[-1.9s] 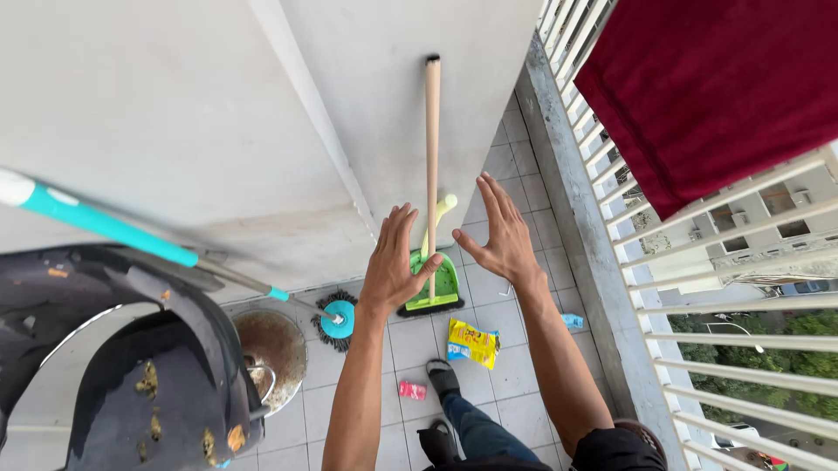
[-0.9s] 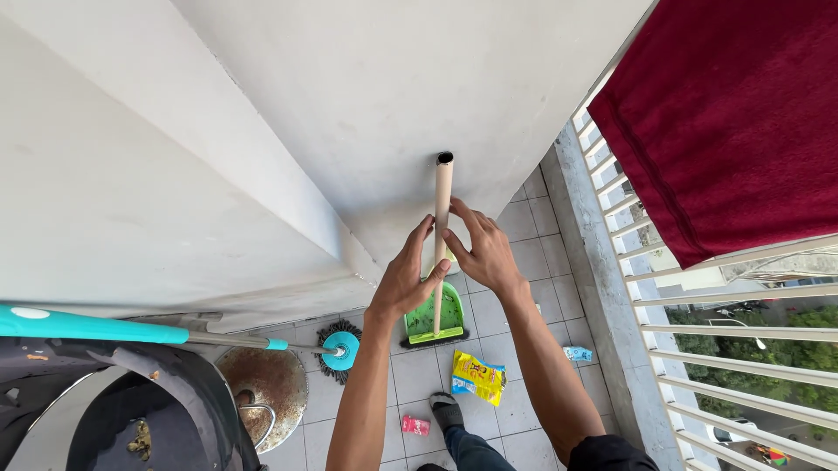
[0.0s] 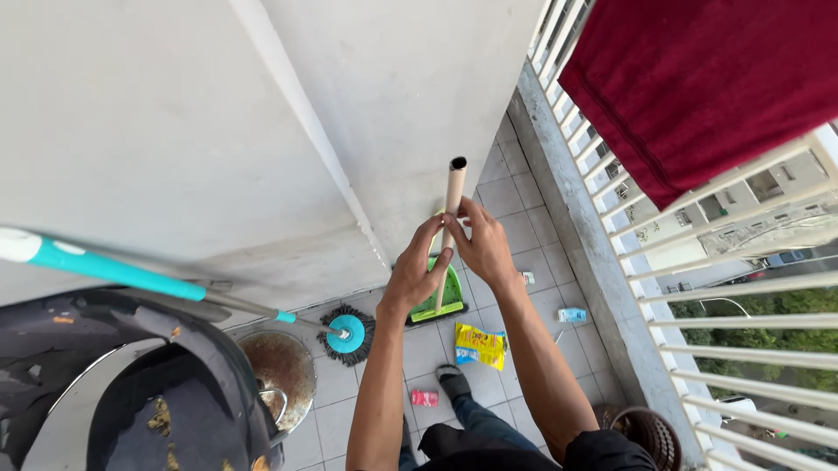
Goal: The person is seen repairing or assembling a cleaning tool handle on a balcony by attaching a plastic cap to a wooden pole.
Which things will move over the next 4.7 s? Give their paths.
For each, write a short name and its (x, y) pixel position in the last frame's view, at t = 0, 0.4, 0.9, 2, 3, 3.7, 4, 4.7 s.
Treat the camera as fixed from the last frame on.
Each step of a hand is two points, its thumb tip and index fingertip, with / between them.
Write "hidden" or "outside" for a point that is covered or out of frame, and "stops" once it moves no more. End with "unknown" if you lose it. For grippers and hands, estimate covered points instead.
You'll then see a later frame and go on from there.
broom with beige pole and green head: (449, 229) (456, 269) (458, 304) (501, 352) (527, 374) (513, 412) (533, 435) outside
left hand: (451, 250)/(442, 214) (443, 305)/(449, 274) (432, 368)/(441, 336) (518, 451)/(522, 419) (547, 456)/(552, 420) outside/(536, 462) outside outside
right hand: (445, 217)/(455, 198) (452, 270)/(462, 268) (459, 334)/(463, 322) (533, 432)/(539, 411) (554, 447)/(563, 430) outside outside outside

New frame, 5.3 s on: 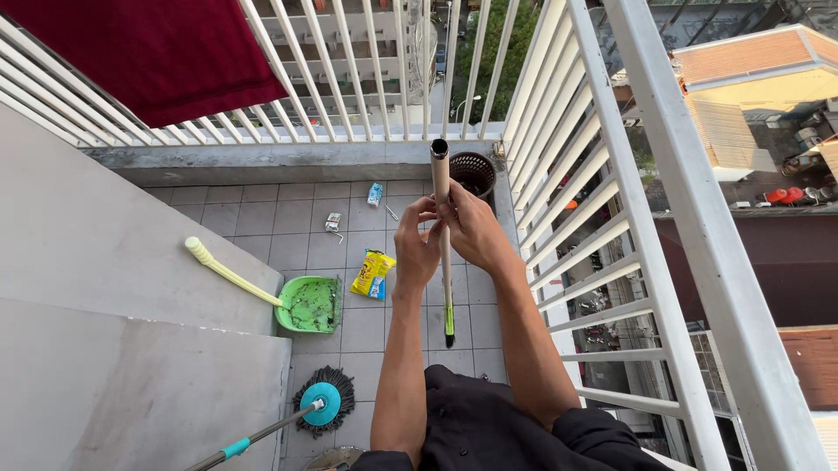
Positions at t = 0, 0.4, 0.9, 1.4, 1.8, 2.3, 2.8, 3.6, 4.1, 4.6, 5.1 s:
broom with beige pole and green head: (445, 235) (476, 247) (490, 260) (481, 246) (475, 239) (458, 248) (437, 253) (411, 260) (411, 226) (425, 218) (420, 218)
left hand: (447, 217)/(438, 198) (476, 233)/(468, 212) (477, 239)/(475, 225) (481, 233)/(471, 199) (474, 223)/(471, 199) (449, 223)/(453, 207) (425, 231)/(408, 195) (400, 232)/(403, 206) (407, 228)/(411, 203) (416, 228)/(420, 202) (415, 224)/(418, 204)
right hand: (440, 202)/(437, 188) (478, 223)/(475, 206) (493, 243)/(486, 223) (487, 248)/(477, 225) (475, 245)/(471, 222) (448, 257)/(457, 254) (431, 261)/(438, 259) (396, 268)/(406, 258) (385, 267)/(399, 240) (392, 265)/(402, 259) (395, 260)/(405, 242)

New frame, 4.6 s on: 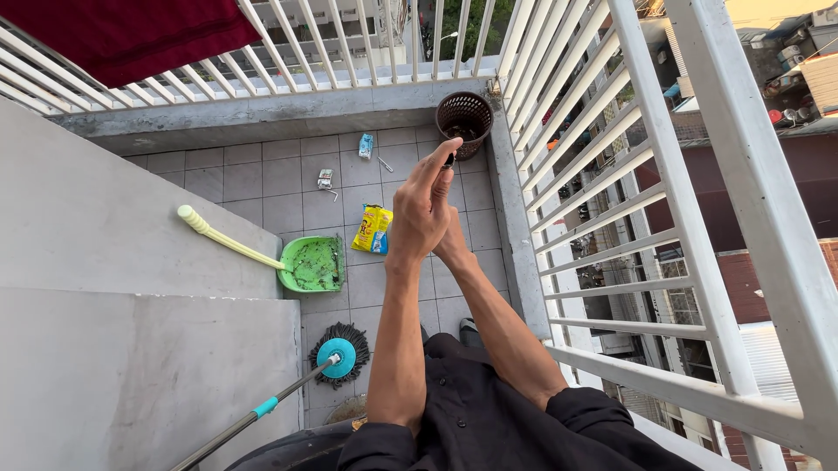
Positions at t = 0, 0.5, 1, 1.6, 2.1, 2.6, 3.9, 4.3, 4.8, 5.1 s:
broom with beige pole and green head: (449, 160) (445, 159) (456, 191) (490, 193) (497, 190) (473, 192) (448, 190) (440, 196) (430, 198) (416, 199)
left hand: (452, 169)/(455, 139) (451, 165)/(451, 141) (453, 163)/(453, 142) (488, 167)/(487, 148) (499, 168)/(482, 136) (472, 167)/(464, 137) (448, 164)/(445, 139) (434, 172)/(430, 145) (424, 176)/(418, 148) (406, 177)/(403, 150)
right hand: (410, 214)/(419, 207) (415, 209)/(422, 188) (441, 202)/(446, 197) (476, 199)/(481, 201) (479, 200)/(487, 200) (452, 200)/(465, 200) (421, 203)/(432, 191) (427, 202)/(436, 204) (418, 203)/(429, 204) (406, 206)/(417, 204)

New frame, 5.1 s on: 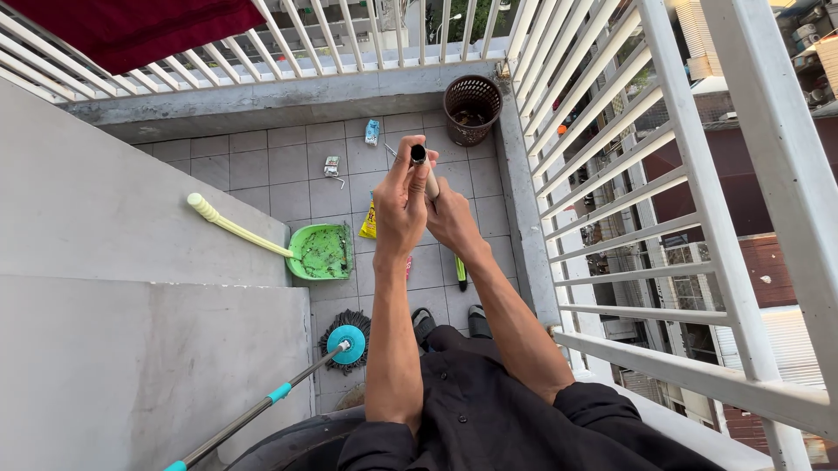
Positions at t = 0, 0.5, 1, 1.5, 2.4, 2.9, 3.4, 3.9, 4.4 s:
broom with beige pole and green head: (432, 187) (412, 190) (400, 188) (396, 154) (391, 136) (449, 148) (495, 129) (507, 123) (491, 120)
left hand: (425, 164)/(421, 136) (403, 168)/(401, 137) (393, 165)/(390, 137) (391, 160)/(389, 134) (387, 140)/(381, 113) (444, 119)/(434, 91) (496, 97)/(489, 72) (512, 91)/(504, 64) (495, 85)/(486, 57)
right hand: (420, 194)/(431, 192) (398, 200)/(410, 198) (382, 201)/(398, 189) (371, 198)/(385, 176) (379, 180)/(390, 162) (436, 156)/(441, 148) (481, 141)/(488, 142) (491, 136)/(495, 136) (474, 131)/(478, 129)

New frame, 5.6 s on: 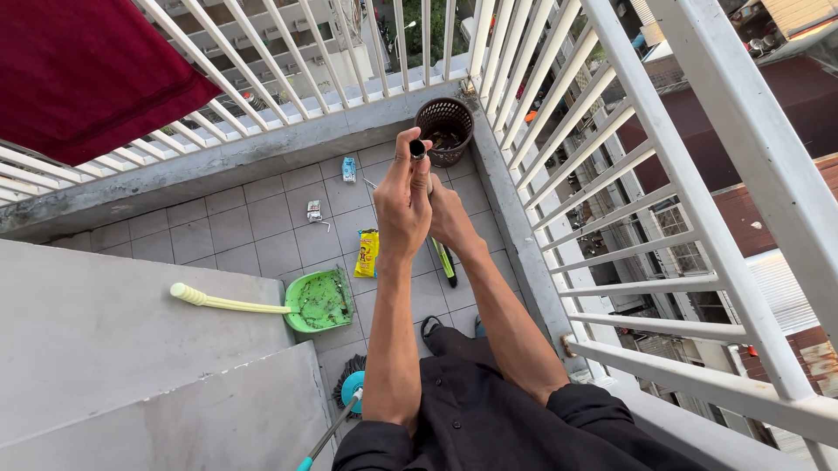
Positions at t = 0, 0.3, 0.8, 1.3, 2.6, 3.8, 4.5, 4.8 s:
broom with beige pole and green head: (429, 184) (430, 146) (457, 141) (484, 169) (499, 162) (482, 164) (482, 136) (476, 174)
left hand: (425, 158)/(413, 127) (437, 151)/(423, 117) (474, 145)/(461, 120) (493, 142)/(479, 118) (509, 133)/(491, 109) (498, 136)/(479, 112) (506, 138)/(491, 111) (480, 148)/(464, 125)
right hand: (408, 202)/(418, 185) (408, 203)/(415, 177) (430, 200)/(433, 172) (460, 186)/(465, 172) (479, 173)/(486, 171) (455, 191)/(456, 170) stops

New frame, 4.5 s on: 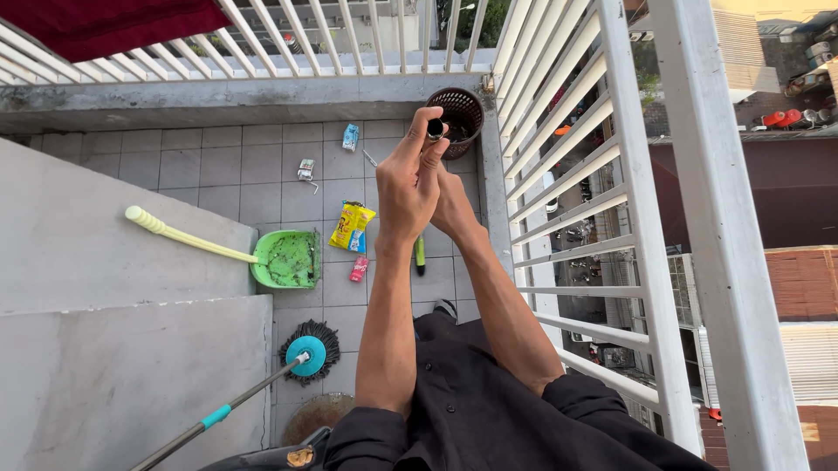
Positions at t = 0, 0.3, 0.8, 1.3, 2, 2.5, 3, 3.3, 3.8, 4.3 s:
broom with beige pole and green head: (436, 132) (422, 170) (397, 164) (352, 152) (281, 154) (247, 160) (222, 170) (216, 177) (210, 190) (232, 190)
left hand: (445, 140)/(436, 108) (416, 144)/(408, 116) (383, 138)/(376, 113) (326, 122)/(320, 96) (240, 124)/(236, 100) (197, 130)/(190, 106) (169, 142)/(157, 120) (159, 149)/(144, 127) (153, 167)/(142, 145) (177, 171)/(167, 148)
right hand: (407, 184)/(416, 162) (405, 178)/(413, 168) (387, 169)/(394, 161) (348, 158)/(360, 156) (287, 163)/(299, 161) (254, 171)/(267, 164) (232, 181)/(238, 167) (229, 193)/(232, 174) (225, 207)/(225, 185) (242, 198)/(252, 191)

